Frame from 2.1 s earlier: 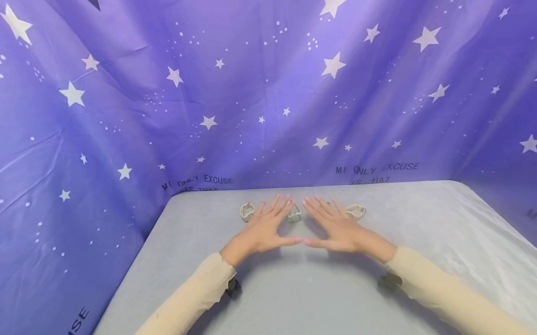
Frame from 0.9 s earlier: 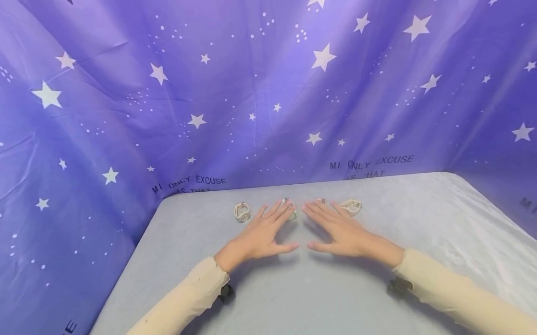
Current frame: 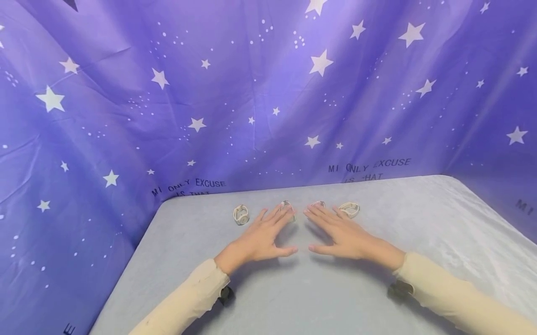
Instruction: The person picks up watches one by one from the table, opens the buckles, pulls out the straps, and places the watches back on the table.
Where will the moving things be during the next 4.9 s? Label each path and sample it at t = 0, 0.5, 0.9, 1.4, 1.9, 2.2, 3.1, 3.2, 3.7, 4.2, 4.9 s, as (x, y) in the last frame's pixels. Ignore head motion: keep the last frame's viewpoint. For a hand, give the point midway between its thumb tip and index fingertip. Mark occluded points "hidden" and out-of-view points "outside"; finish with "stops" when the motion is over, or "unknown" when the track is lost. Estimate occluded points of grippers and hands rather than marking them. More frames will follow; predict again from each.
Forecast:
cream wristwatch: (241, 215) (241, 215) (241, 215) (241, 215) (241, 215) (241, 215) (240, 214) (241, 214) (241, 212) (242, 201) (251, 190)
left hand: (300, 229) (273, 209) (246, 201) (239, 208) (238, 216) (239, 217) (240, 217) (240, 217) (240, 216) (242, 206) (250, 195)
right hand: (312, 229) (293, 211) (267, 198) (250, 203) (247, 209) (248, 211) (249, 215) (249, 215) (248, 211) (250, 199) (260, 190)

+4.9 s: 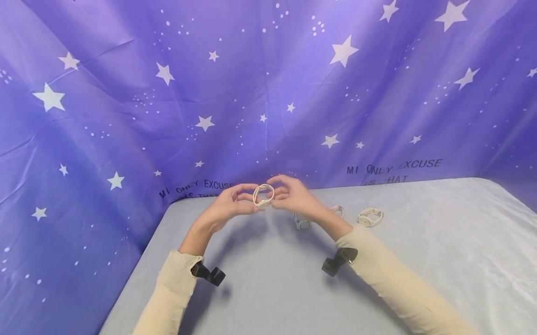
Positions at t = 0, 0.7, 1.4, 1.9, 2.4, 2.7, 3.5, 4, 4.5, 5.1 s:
cream wristwatch: (263, 195) (267, 199) (272, 205) (273, 206) (273, 210) (273, 214) stops
left hand: (261, 199) (264, 201) (268, 207) (269, 208) (271, 209) (273, 213) stops
right hand: (272, 194) (276, 196) (280, 204) (283, 205) (281, 204) (279, 204) (282, 211) stops

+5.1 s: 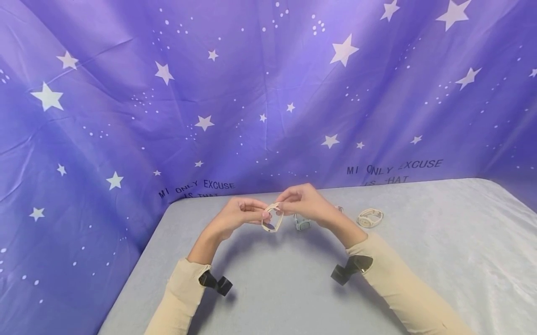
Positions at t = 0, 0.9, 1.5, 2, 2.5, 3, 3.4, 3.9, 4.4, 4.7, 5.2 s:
right hand: (282, 208) (279, 211) (280, 207) (278, 210) (279, 208) (280, 204) (285, 197) (286, 194) (288, 191) (287, 191) (283, 192)

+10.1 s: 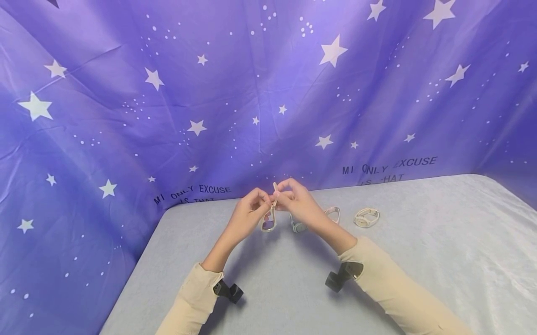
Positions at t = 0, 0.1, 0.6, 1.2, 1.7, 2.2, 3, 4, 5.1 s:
right hand: (279, 194) (279, 194) (279, 195) (279, 195) (280, 194) (279, 195) (280, 195) (275, 196) (274, 204)

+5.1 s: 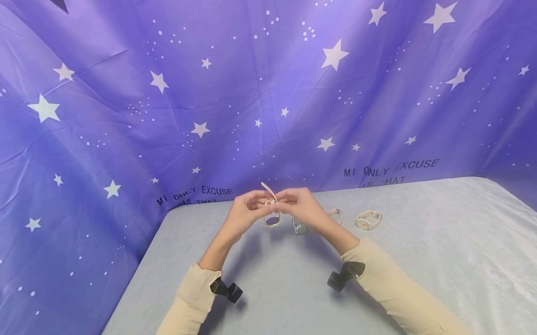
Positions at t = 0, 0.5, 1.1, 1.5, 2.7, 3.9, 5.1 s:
left hand: (277, 203) (276, 202) (274, 200) (274, 199) (273, 200) (272, 200) (264, 195)

